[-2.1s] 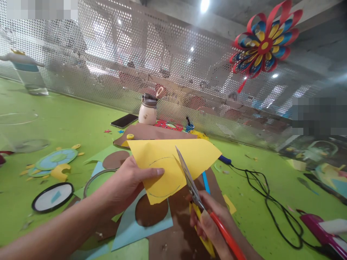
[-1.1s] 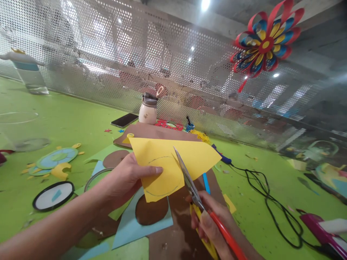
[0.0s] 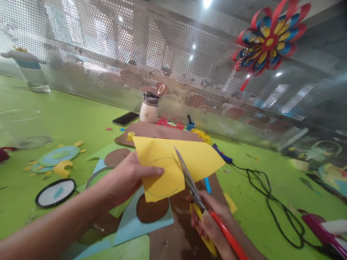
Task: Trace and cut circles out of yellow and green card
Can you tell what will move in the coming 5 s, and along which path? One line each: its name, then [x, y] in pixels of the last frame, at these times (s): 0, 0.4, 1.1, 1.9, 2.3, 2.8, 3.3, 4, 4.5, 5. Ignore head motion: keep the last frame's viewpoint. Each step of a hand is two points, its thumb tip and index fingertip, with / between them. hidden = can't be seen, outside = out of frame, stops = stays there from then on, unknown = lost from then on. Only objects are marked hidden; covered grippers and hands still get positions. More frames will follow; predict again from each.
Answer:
yellow card with traced circle: [172, 162] [172, 163] [172, 163] [172, 163] [172, 163] [171, 163] [170, 163] [168, 162] [169, 162] [186, 150]
left hand: [169, 171]/[172, 154] [169, 172]/[172, 154] [165, 172]/[171, 158] [162, 171]/[170, 158] [162, 171]/[170, 157] [162, 170]/[168, 158] [161, 169]/[166, 154] [162, 167]/[164, 151] [162, 168]/[166, 148] [162, 171]/[168, 146]
right hand: [200, 212]/[187, 204] [201, 211]/[186, 205] [199, 219]/[187, 208] [197, 219]/[186, 212] [197, 220]/[186, 212] [195, 222]/[186, 212] [196, 219]/[185, 212] [200, 215]/[186, 210] unknown

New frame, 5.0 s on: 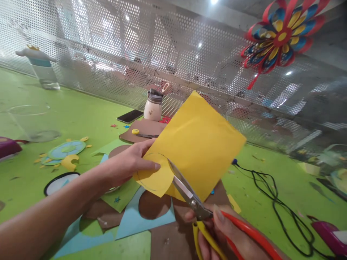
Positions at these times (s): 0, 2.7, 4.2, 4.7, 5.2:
yellow card with traced circle: [190, 148] [186, 167] stops
left hand: [165, 168]/[171, 144] [165, 155]/[166, 161] stops

